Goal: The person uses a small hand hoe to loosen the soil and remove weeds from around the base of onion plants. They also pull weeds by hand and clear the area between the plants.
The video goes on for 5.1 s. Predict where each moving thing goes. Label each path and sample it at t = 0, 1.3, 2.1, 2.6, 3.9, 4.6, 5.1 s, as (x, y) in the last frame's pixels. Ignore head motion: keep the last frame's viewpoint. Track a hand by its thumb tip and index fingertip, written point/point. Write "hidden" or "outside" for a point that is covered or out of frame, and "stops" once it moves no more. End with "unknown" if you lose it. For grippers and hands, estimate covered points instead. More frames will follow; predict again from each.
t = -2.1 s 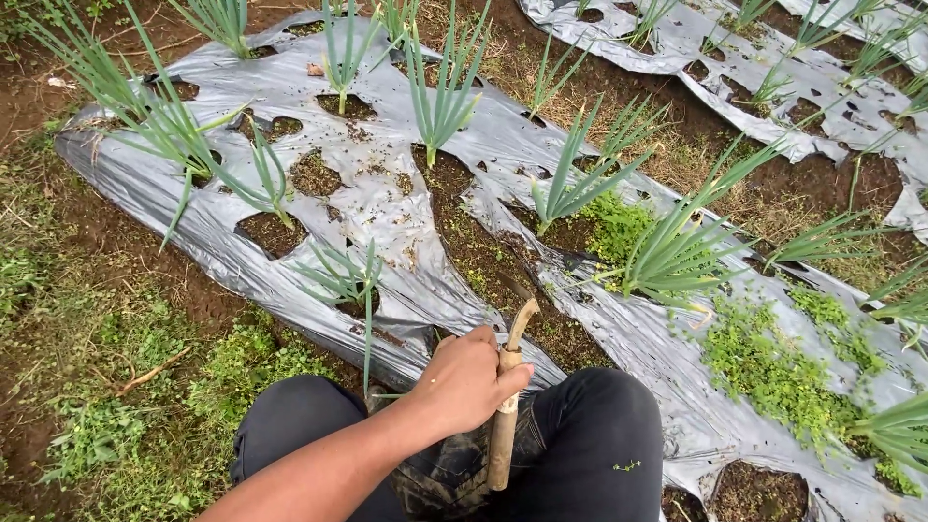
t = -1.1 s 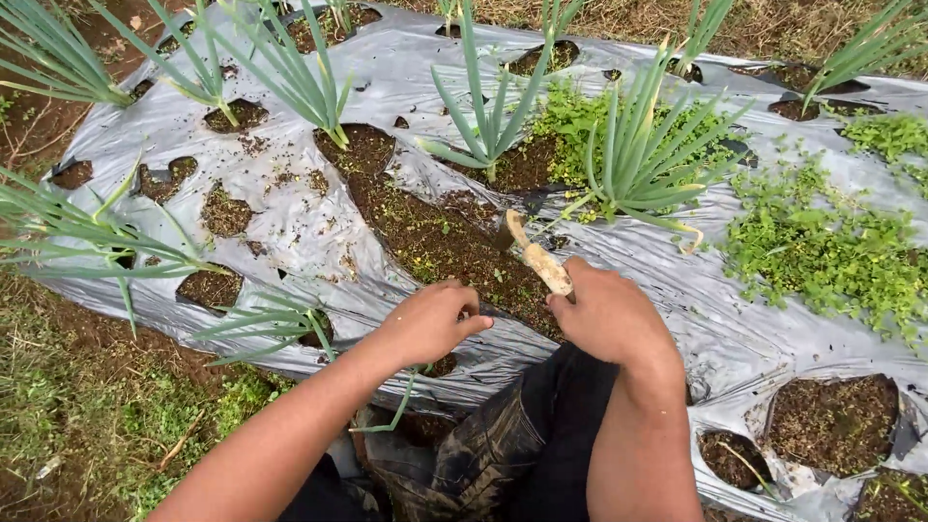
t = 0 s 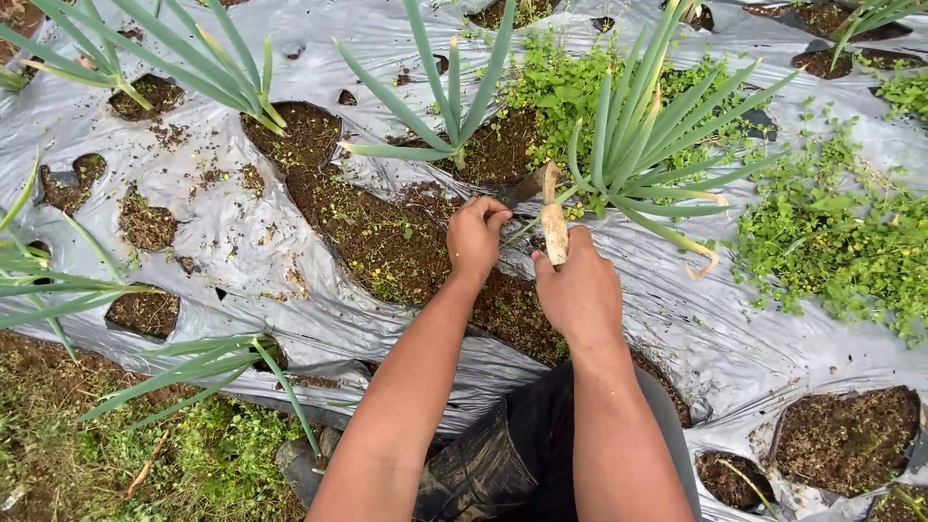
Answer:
small hand hoe with wooden handle: (554, 228) (525, 213) (536, 224) (521, 234) (484, 252) (456, 260) (457, 258)
left hand: (506, 210)/(505, 214) (503, 215)/(506, 217) (493, 265)/(486, 253) (411, 231)/(413, 227) (354, 238)/(350, 237) (376, 226)/(366, 206) (364, 191)/(353, 187)
right hand: (539, 257)/(565, 242) (508, 242)/(529, 225) (521, 258)/(548, 232) (509, 269)/(534, 245) (484, 283)/(506, 251) (444, 296)/(467, 271) (445, 291)/(470, 268)

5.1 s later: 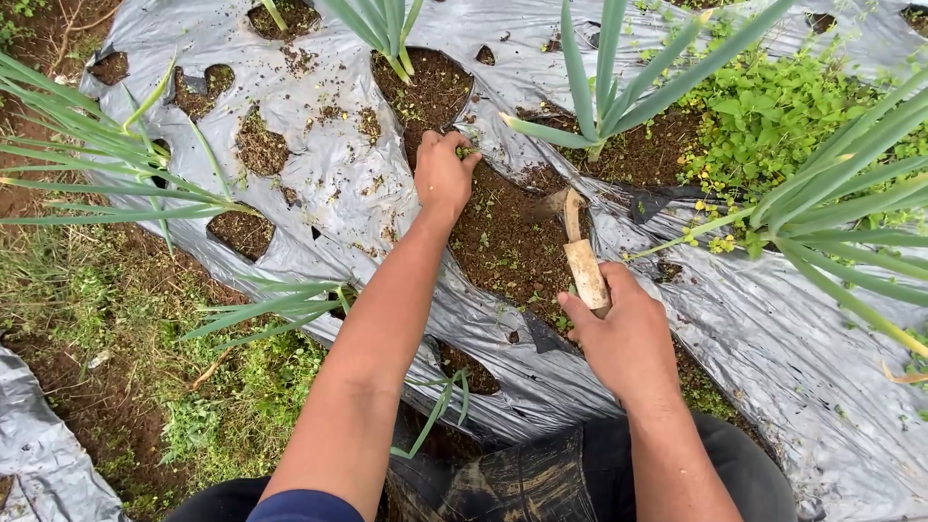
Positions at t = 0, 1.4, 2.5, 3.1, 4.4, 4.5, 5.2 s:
small hand hoe with wooden handle: (583, 265) (573, 247) (578, 250) (586, 250) (662, 273) (659, 273) (683, 264)
left hand: (477, 158)/(466, 151) (469, 215)/(483, 208) (494, 204)/(483, 194) (484, 218)/(483, 202) (544, 314)/(543, 295) (543, 307)/(541, 296) (614, 341)/(610, 332)
right hand: (563, 299)/(592, 279) (573, 256)/(557, 262) (563, 264)/(569, 259) (572, 266)/(584, 257) (663, 317)/(675, 282) (660, 321)/(673, 284) (674, 308)/(689, 275)

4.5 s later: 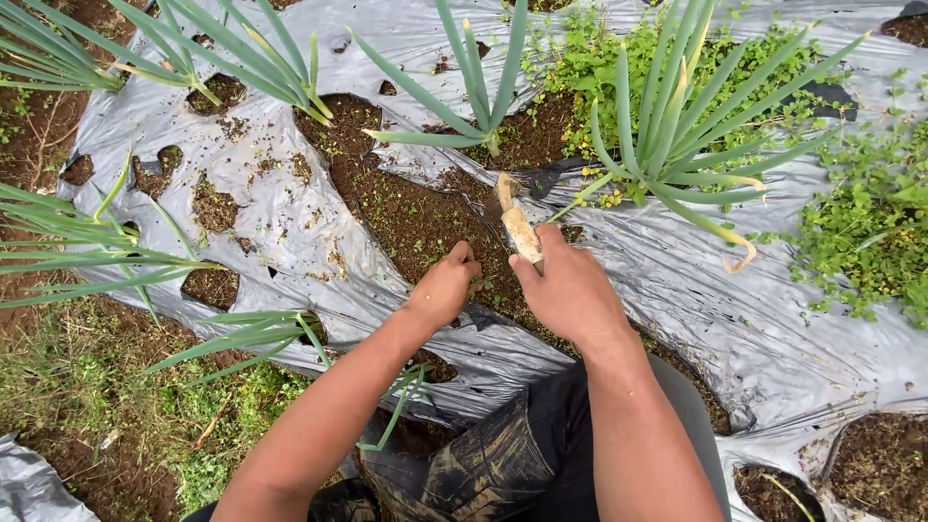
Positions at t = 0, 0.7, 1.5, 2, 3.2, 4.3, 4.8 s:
small hand hoe with wooden handle: (519, 229) (534, 217) (562, 220) (534, 230) (519, 237) (379, 343) (374, 341)
left hand: (480, 292)/(477, 283) (538, 305)/(534, 299) (515, 279)/(519, 276) (515, 304)/(518, 302) (519, 306)/(519, 296) (335, 335)/(336, 319) (352, 336)/(343, 329)
right hand: (521, 266)/(540, 237) (529, 253)/(548, 226) (555, 250)/(576, 228) (531, 264)/(552, 236) (512, 270)/(530, 245) (375, 374)/(370, 346) (376, 371)/(378, 353)

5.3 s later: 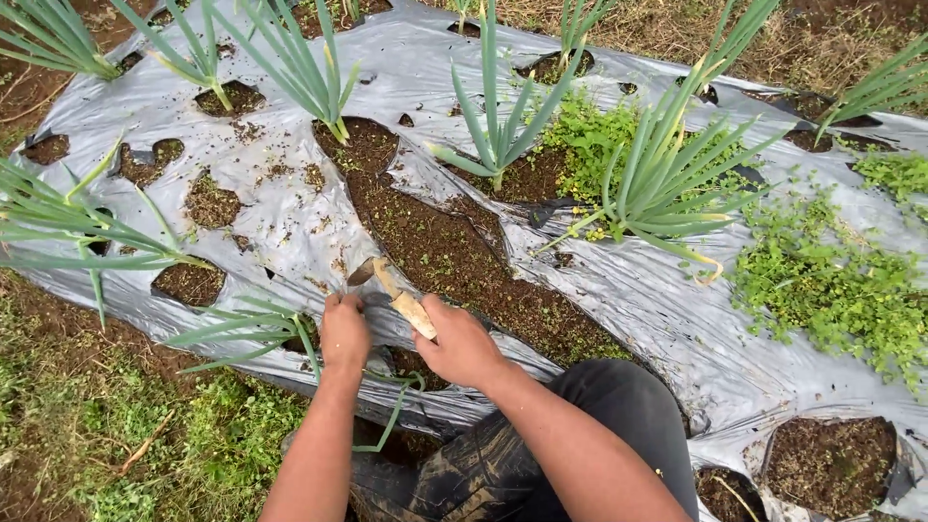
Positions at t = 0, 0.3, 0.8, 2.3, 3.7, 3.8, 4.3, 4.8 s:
small hand hoe with wooden handle: (409, 309) (416, 303) (476, 288) (703, 307) (708, 299) stops
left hand: (360, 317)/(360, 309) (358, 324)/(369, 324) (468, 344)/(476, 330) (725, 301)/(691, 291) (703, 227)/(706, 236) (703, 228)/(708, 231) (691, 229)/(693, 219) (691, 234)/(684, 232)
right hand: (417, 342)/(422, 328) (425, 333)/(429, 324) (489, 319)/(494, 310) (705, 319)/(703, 320) (707, 192)/(698, 197) (696, 190)/(690, 191) (678, 210)/(684, 198) (675, 208)/(693, 199)

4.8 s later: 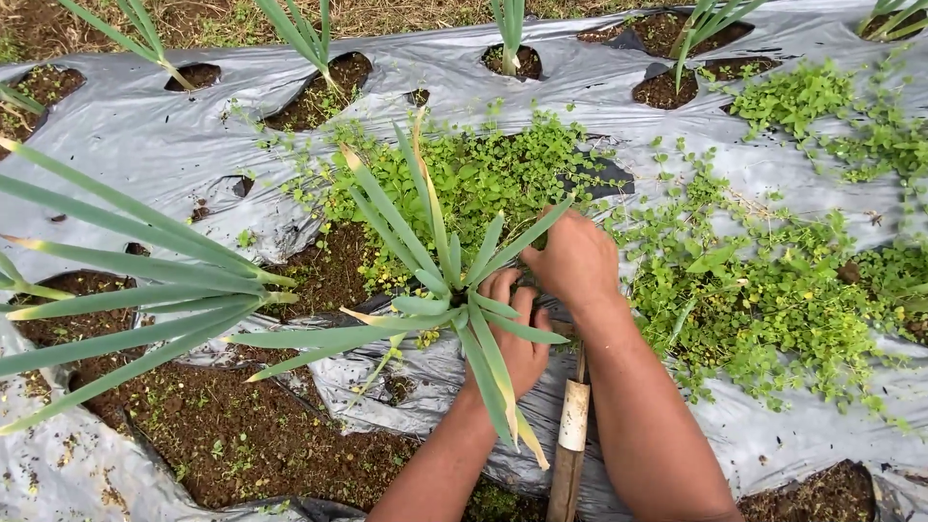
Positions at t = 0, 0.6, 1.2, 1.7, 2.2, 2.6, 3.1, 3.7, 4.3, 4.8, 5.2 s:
small hand hoe with wooden handle: (574, 409) (574, 409) (661, 211) (629, 222) (618, 228) (618, 226) (610, 229) (617, 243) (616, 253) (630, 241) (615, 257)
left hand: (539, 304)/(535, 294) (566, 309)/(555, 316) (570, 253)/(558, 229) (540, 231)/(528, 191) (526, 219)/(520, 210) (518, 229)/(515, 225) (519, 235)/(511, 226) (528, 235)/(516, 224) (522, 240)/(513, 216) (534, 252)/(527, 226) (526, 239)/(521, 230)
right hand: (522, 251)/(544, 224) (591, 224)/(598, 261) (658, 177)/(641, 165) (624, 200)/(627, 156) (613, 209)/(617, 174) (613, 210)/(617, 177) (598, 213)/(605, 179) (605, 225)/(610, 191) (606, 236)/(613, 204) (616, 238)/(625, 200) (605, 241)/(618, 195)

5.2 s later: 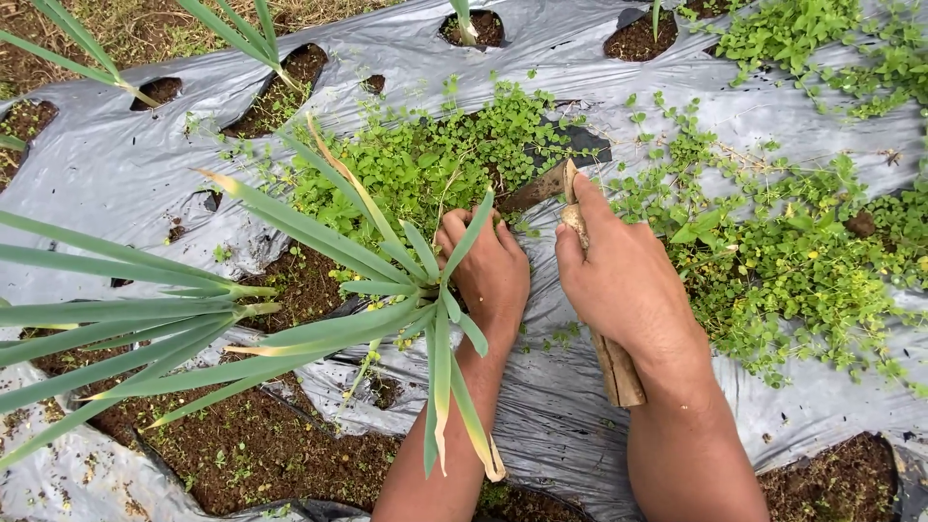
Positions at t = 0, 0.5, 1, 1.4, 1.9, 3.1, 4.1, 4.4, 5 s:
small hand hoe with wooden handle: (581, 244) (571, 255) (580, 243) (570, 243) (569, 252) (598, 219) (548, 227) (567, 235) (545, 225)
left hand: (500, 227)/(494, 218) (493, 232)/(487, 224) (500, 237)/(493, 229) (490, 238)/(491, 231) (489, 236)/(492, 232) (472, 224)/(461, 206) (475, 216)/(476, 213) (471, 218)/(469, 215) (466, 221)/(457, 204)
right hand: (566, 230)/(582, 174) (553, 241)/(564, 187) (565, 224)/(577, 189) (552, 222)/(568, 187) (552, 230)/(558, 189) (591, 196)/(601, 150) (542, 211)/(548, 164) (558, 210)/(561, 172) (533, 205)/(540, 167)

